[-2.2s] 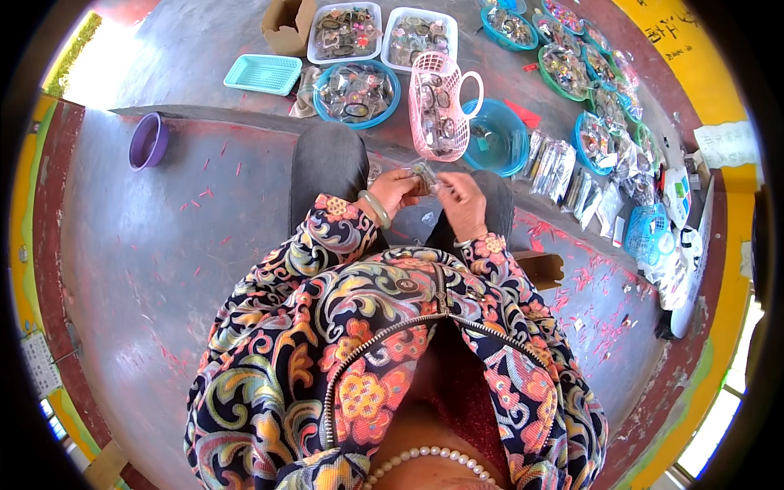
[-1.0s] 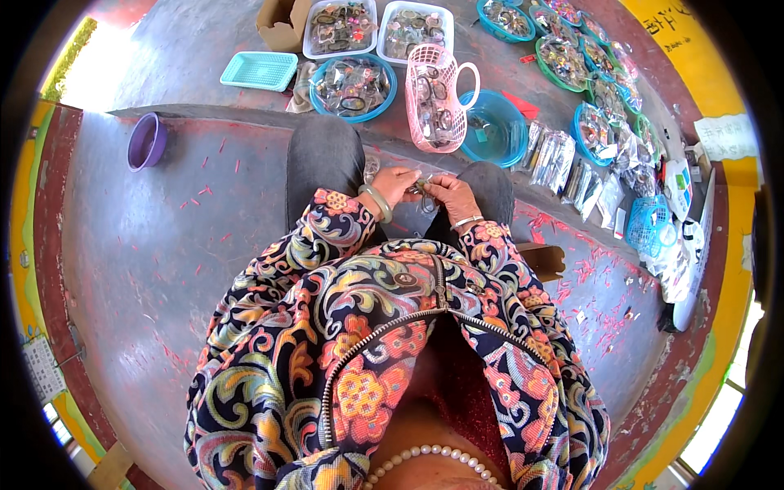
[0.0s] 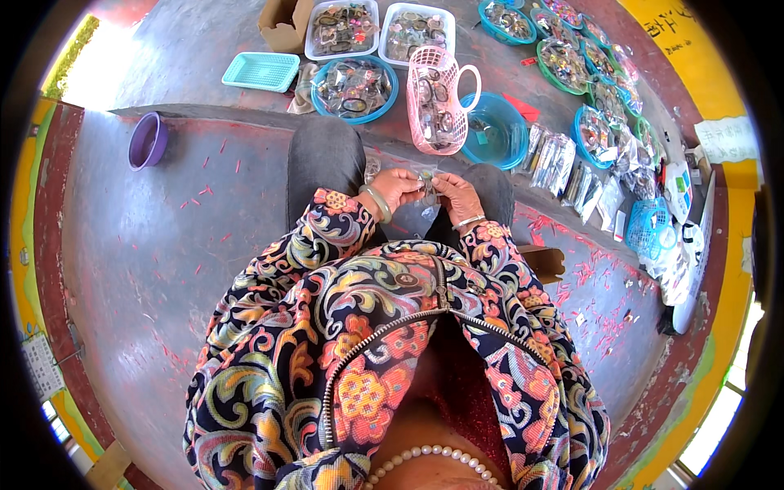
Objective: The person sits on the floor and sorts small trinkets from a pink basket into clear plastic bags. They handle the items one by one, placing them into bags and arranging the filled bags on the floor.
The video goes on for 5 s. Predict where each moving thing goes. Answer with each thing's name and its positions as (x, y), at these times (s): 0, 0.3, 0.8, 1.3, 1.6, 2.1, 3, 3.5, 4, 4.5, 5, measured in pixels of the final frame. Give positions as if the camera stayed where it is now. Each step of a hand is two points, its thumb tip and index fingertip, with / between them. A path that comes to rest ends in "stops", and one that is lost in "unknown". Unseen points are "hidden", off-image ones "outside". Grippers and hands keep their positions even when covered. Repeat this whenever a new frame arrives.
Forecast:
small clear bag with olive-green hair tie: (425, 183) (428, 185) (425, 184) (428, 194) (427, 192) (424, 180) (425, 184) (419, 185) (417, 179) (413, 178) (411, 172)
left hand: (420, 182)/(421, 181) (423, 184)/(425, 183) (422, 183)/(421, 185) (425, 191)/(426, 191) (426, 192)/(425, 193) (424, 191)/(425, 192) (426, 182)/(423, 186) (418, 181)/(418, 181) (419, 173)/(417, 177) (406, 159)/(409, 166) (400, 153)/(399, 165)
right hand: (437, 180)/(435, 181) (438, 184)/(438, 183) (437, 180)/(436, 185) (438, 179)/(437, 185) (438, 176)/(437, 185) (442, 175)/(437, 180) (434, 182)/(433, 187) (425, 187)/(424, 190) stops

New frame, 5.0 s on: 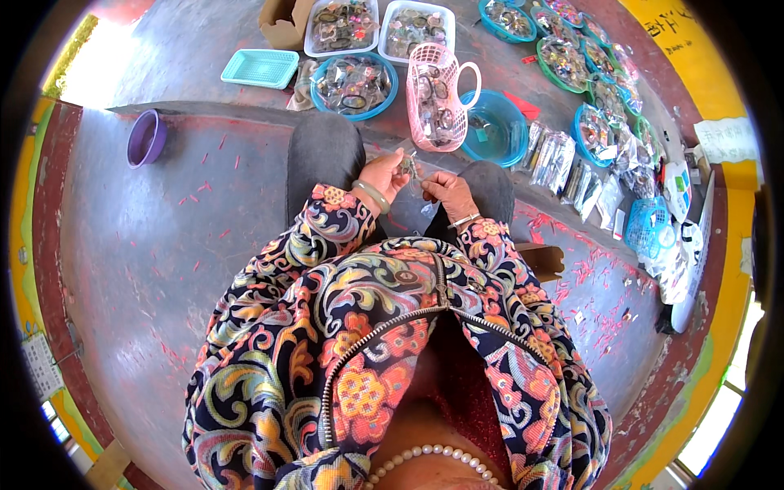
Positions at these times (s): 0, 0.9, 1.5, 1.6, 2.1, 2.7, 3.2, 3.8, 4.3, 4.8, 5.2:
small clear bag with olive-green hair tie: (410, 168) (456, 149) hidden hidden hidden hidden hidden hidden hidden hidden hidden
small clear bag with dark brown hair tie: (479, 124) (479, 124) (479, 124) (479, 124) (479, 124) (480, 129) (497, 129) (426, 167) stops
left hand: (400, 149)/(399, 161) (405, 156)/(414, 166) (415, 166)/(422, 176) (419, 168)/(425, 179) (428, 181)/(434, 190) (437, 186)/(440, 197) (432, 185)/(435, 194) (410, 163)/(417, 160) (415, 167)/(419, 154) (420, 169)/(423, 168) (418, 178)/(416, 177)
right hand: (425, 184)/(425, 190) (466, 149)/(465, 149) (502, 128)/(496, 126) (520, 133)/(514, 132) (497, 138)/(497, 132) (492, 134)/(492, 132) (507, 140)/(505, 142) (442, 175)/(440, 177) (448, 167)/(442, 168) (442, 172)/(438, 171) (435, 177)/(433, 174)

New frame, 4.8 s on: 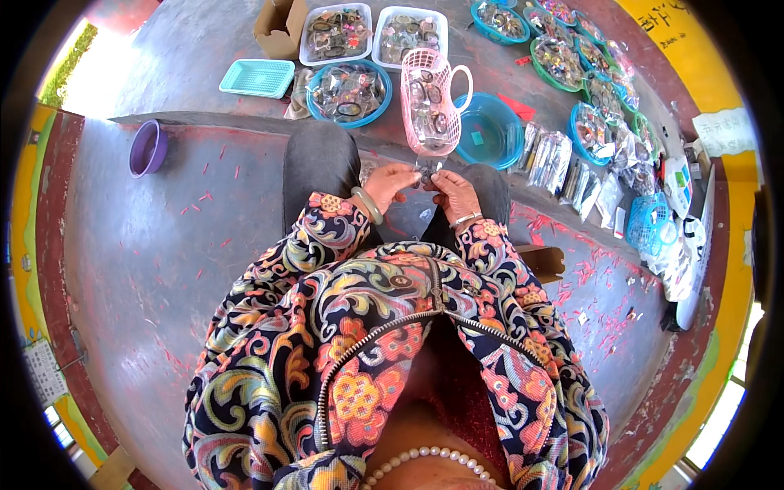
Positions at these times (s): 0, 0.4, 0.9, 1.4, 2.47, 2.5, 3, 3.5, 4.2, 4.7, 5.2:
left hand: (414, 175)/(418, 173) (413, 183)/(411, 183) (416, 186)/(420, 186) (417, 191)/(423, 188) (413, 173)/(420, 176) (414, 174)/(420, 177) (417, 188)/(420, 185) (418, 189)/(420, 191) (417, 192)/(418, 193) (421, 193)/(420, 199) (423, 199)/(420, 207)

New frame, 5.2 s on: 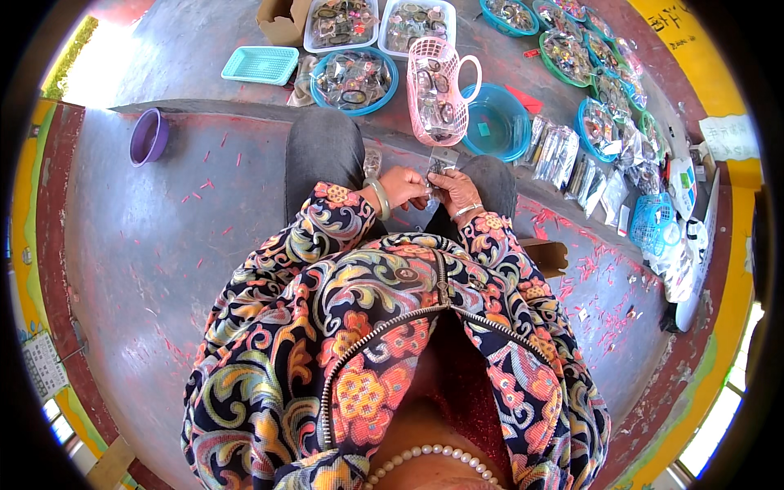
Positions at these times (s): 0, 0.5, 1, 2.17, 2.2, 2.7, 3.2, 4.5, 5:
small clear bag with dark brown hair tie: (439, 170) (433, 173) (422, 169) (440, 144) (442, 133) (438, 124) hidden hidden hidden
small clear bag with black hair tie: hidden hidden hidden hidden hidden hidden hidden (488, 152) (428, 169)
left hand: (429, 190)/(425, 197) (426, 175)/(426, 175) (418, 171)/(417, 169) (411, 155)/(415, 154) (411, 155)/(416, 155) (417, 164)/(423, 167) (431, 180)/(436, 184) (430, 174)/(436, 182) (420, 169)/(427, 161)
right hand: (433, 175)/(436, 176) (425, 184)/(424, 183) (428, 175)/(423, 180) (451, 154)/(449, 153) (456, 148)/(454, 147) (449, 128)/(448, 128) (500, 139)/(500, 139) (486, 158)/(485, 141) (453, 169)/(456, 145)

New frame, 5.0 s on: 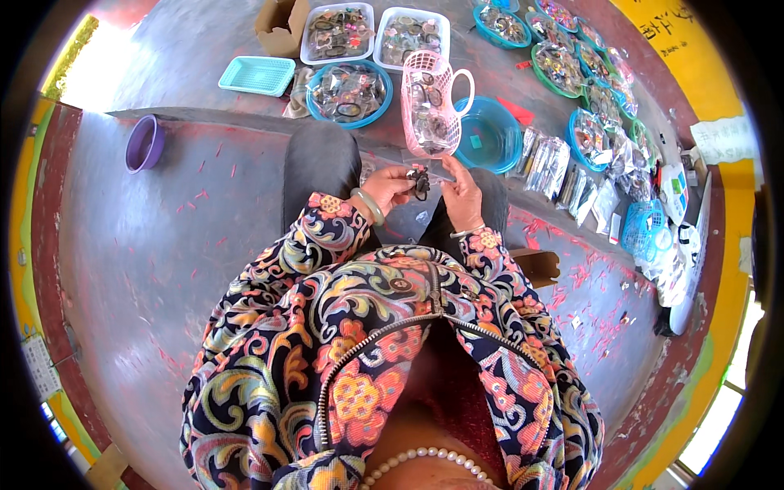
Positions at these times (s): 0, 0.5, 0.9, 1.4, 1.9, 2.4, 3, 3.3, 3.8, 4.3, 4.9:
left hand: (412, 182)/(420, 173) (417, 184)/(418, 182) (418, 185)/(418, 182) (409, 173)/(410, 172) (411, 174)/(414, 172) (407, 170)/(415, 170) (418, 187)/(417, 188) (417, 190)/(414, 192) (420, 203)/(413, 203) (415, 176)/(416, 183) (418, 184)/(416, 187)
right hand: (445, 181)/(448, 158) (428, 188)/(428, 186) (427, 189)/(430, 193) (426, 187)/(424, 192) (417, 192)/(417, 200) (418, 193)/(419, 200) (429, 183)/(430, 196) (427, 182)/(427, 196) (426, 185)/(428, 196) (424, 188)/(428, 195) (428, 187)/(425, 187)

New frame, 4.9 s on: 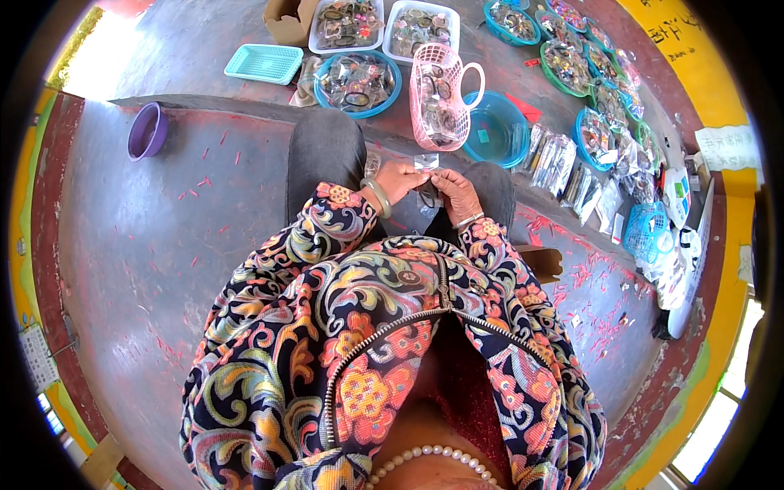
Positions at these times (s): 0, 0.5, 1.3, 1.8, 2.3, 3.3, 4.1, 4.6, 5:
small clear bag with black hair tie: (428, 181) (430, 183) (422, 191) (428, 187) (424, 182) (428, 190) (427, 190) (429, 188) (425, 163)
left hand: (427, 176)/(425, 179) (427, 173)/(431, 174) (423, 174)/(424, 176) (425, 173)/(427, 176) (420, 170)/(422, 175) (428, 186)/(429, 185) (430, 193)/(424, 196) (429, 179)/(424, 186) (411, 153)/(412, 158)

